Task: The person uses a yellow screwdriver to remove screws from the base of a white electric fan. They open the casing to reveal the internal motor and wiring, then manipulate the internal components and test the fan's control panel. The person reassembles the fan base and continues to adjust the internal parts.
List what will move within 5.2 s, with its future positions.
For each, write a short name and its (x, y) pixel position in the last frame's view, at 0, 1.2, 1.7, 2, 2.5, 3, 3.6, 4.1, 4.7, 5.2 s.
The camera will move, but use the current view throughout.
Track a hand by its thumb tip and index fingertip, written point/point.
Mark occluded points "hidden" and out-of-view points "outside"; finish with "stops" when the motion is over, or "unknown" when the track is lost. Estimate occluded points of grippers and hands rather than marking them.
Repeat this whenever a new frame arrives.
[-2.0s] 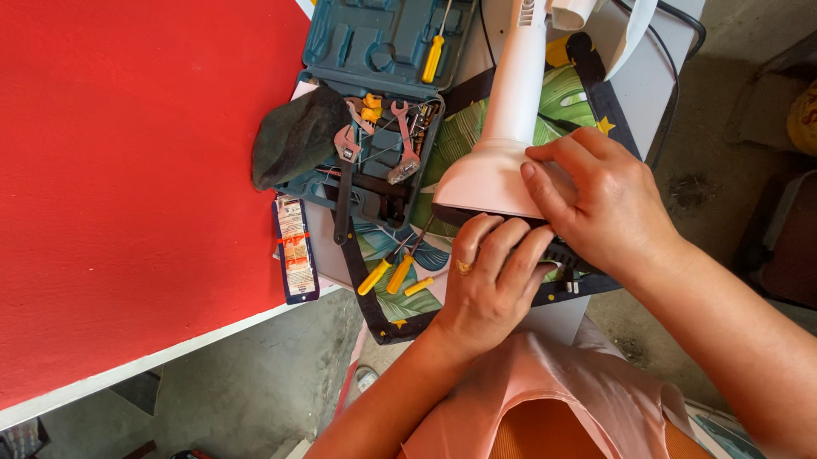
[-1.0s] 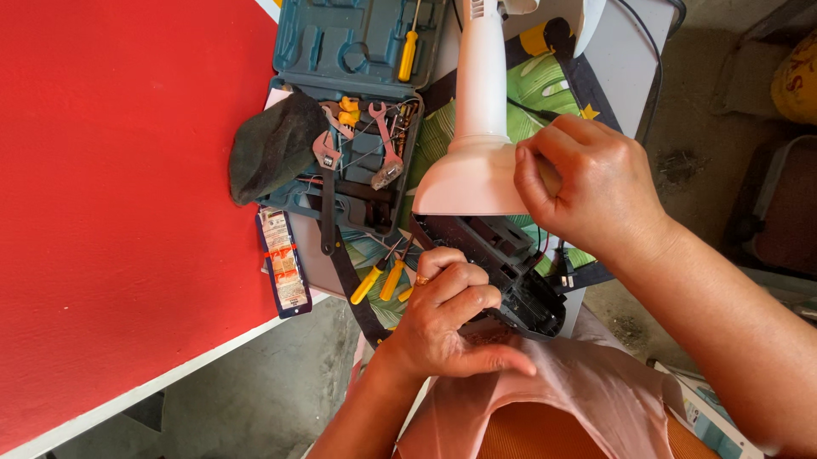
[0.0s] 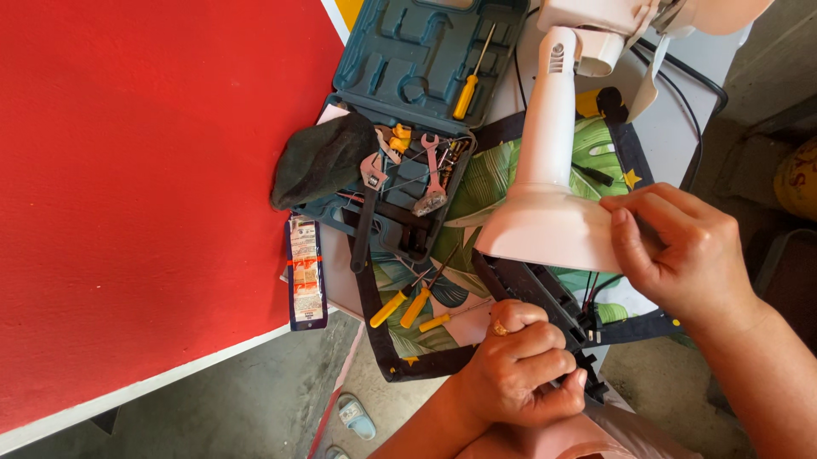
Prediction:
white electric desk fan: (544, 163) (538, 181) (520, 198) (518, 205) (524, 200) (526, 202) (521, 204) (530, 175) (543, 166) (554, 171)
black plastic fan base cover: (543, 319) (556, 328) (548, 337) (541, 350) (554, 335) (553, 334) (545, 331) (546, 331) (516, 339) (521, 354)
left hand: (578, 377)/(564, 376) (620, 395)/(599, 353) (628, 390)/(621, 359) (602, 389)/(592, 357) (509, 317)/(459, 289) (510, 321)/(458, 288) (499, 313)/(452, 282) (603, 363)/(574, 298) (523, 367)/(493, 363) (511, 360)/(501, 289)
right hand: (618, 211)/(611, 207) (617, 230)/(606, 222) (619, 244)/(608, 241) (614, 249)/(604, 243) (622, 246)/(610, 246) (622, 249)/(607, 244) (598, 242)/(593, 230) (532, 193)/(557, 194) (519, 183)/(549, 197) (514, 182)/(541, 200)

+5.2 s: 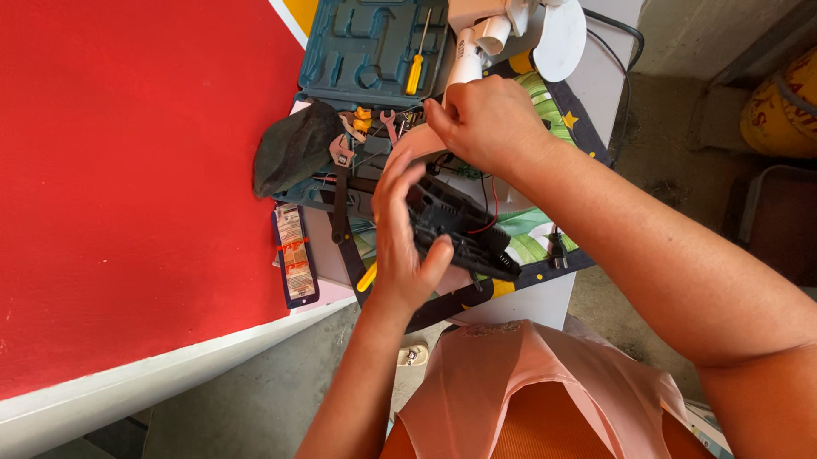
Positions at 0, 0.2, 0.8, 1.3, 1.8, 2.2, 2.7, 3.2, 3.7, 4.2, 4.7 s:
left hand: (443, 236)/(418, 175) (419, 208)/(403, 138) (421, 222)/(431, 153) (433, 211)/(428, 147) (433, 213)/(430, 144) (434, 217)/(430, 144) (435, 221)/(433, 148) stops
right hand: (427, 105)/(457, 122) (440, 148)/(445, 117) (509, 153)/(510, 123) (525, 191)/(531, 176) (472, 177)/(448, 174) (470, 187)/(453, 178) (448, 179)/(431, 169) (448, 178)/(435, 168) (449, 179)/(435, 175) (462, 182)/(442, 174) (458, 182)/(439, 173)

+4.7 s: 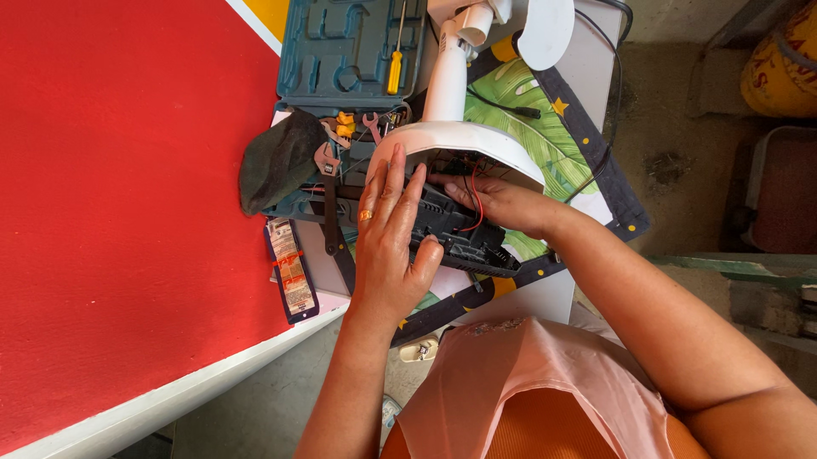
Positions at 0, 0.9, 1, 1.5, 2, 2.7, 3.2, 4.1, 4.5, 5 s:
white electric desk fan: (444, 105) (443, 95) (443, 96) (437, 99) (438, 100) (436, 100) (412, 121) (435, 114) stops
black plastic fan base cover: (446, 231) (444, 210) (443, 210) (439, 219) (437, 228) (436, 234) (414, 263) (427, 271) stops
left hand: (427, 240)/(420, 167) (421, 231)/(411, 157) (420, 231)/(410, 158) (419, 234)/(409, 163) (421, 235)/(413, 166) (424, 236)/(417, 172) (433, 229)/(416, 170) (449, 196)/(452, 158) stops
right hand: (450, 190)/(430, 179) (455, 197)/(436, 169) (455, 197)/(434, 173) (445, 189)/(423, 172) (446, 186)/(429, 171) (456, 179)/(442, 174) (483, 177)/(488, 141) (505, 164)/(486, 122) (508, 163)/(492, 121) (509, 159)/(495, 117)

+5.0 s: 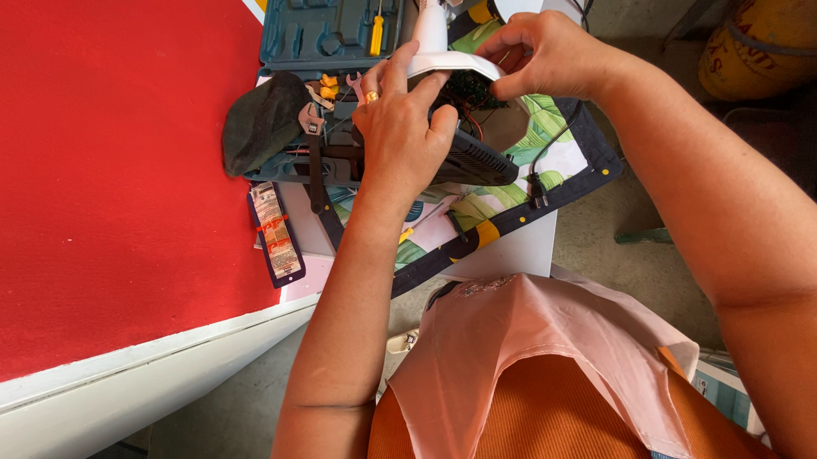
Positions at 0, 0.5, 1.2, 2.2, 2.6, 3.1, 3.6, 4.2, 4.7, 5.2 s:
left hand: (441, 114)/(444, 80) (446, 114)/(445, 82) (399, 92)/(391, 69) (426, 114)/(424, 71) (427, 111)/(412, 71) (426, 108)/(416, 66) (427, 111)/(422, 73) (425, 110)/(398, 52) (427, 116)/(405, 60) (426, 115)/(408, 60)
right hand: (497, 94)/(482, 56) (499, 93)/(479, 56) (466, 87)/(456, 60) (466, 84)/(454, 48) (466, 88)/(440, 38) (472, 83)/(443, 41) (468, 88)/(440, 42) (468, 100)/(442, 48) (475, 102)/(441, 54) (466, 105)/(443, 56)

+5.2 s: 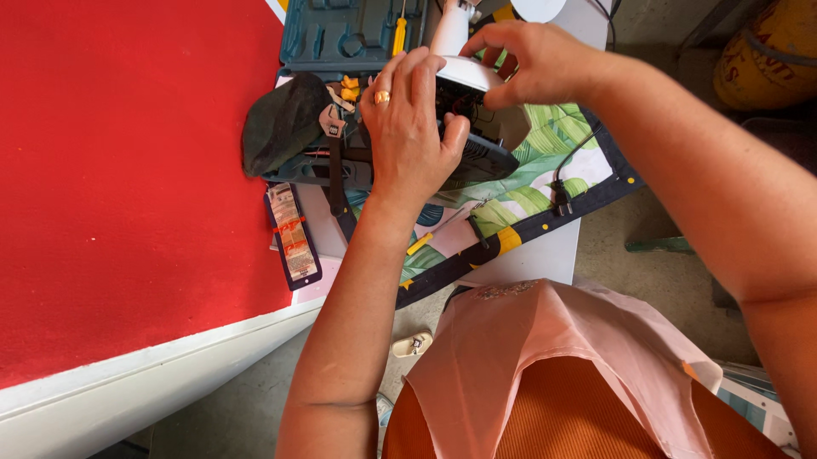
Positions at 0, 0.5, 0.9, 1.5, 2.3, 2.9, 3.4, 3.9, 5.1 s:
white electric desk fan: (449, 41) (451, 64) (443, 86) stops
black plastic fan base cover: (454, 154) (447, 181) (438, 227) stops
left hand: (452, 116)/(438, 59) (430, 190)/(423, 144) (425, 235)/(415, 218) stops
right hand: (491, 105)/(469, 54) (480, 175)/(486, 102) (470, 220)/(466, 164) (471, 225)/(463, 163) (473, 219)/(477, 160) (475, 223)/(480, 159) (457, 225)/(444, 156) (462, 226)/(452, 157) (462, 219)/(462, 157)

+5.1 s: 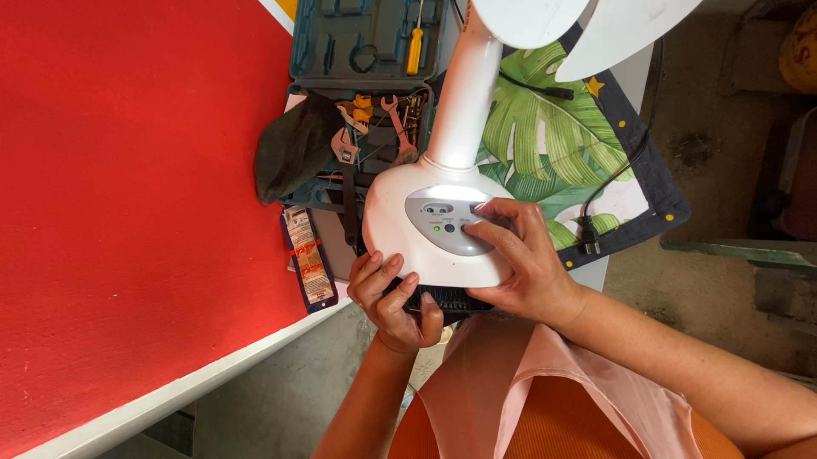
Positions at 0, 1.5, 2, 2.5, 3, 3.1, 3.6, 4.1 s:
right hand: (469, 280)/(471, 224) (474, 285)/(485, 222) (461, 294)/(483, 221) stops

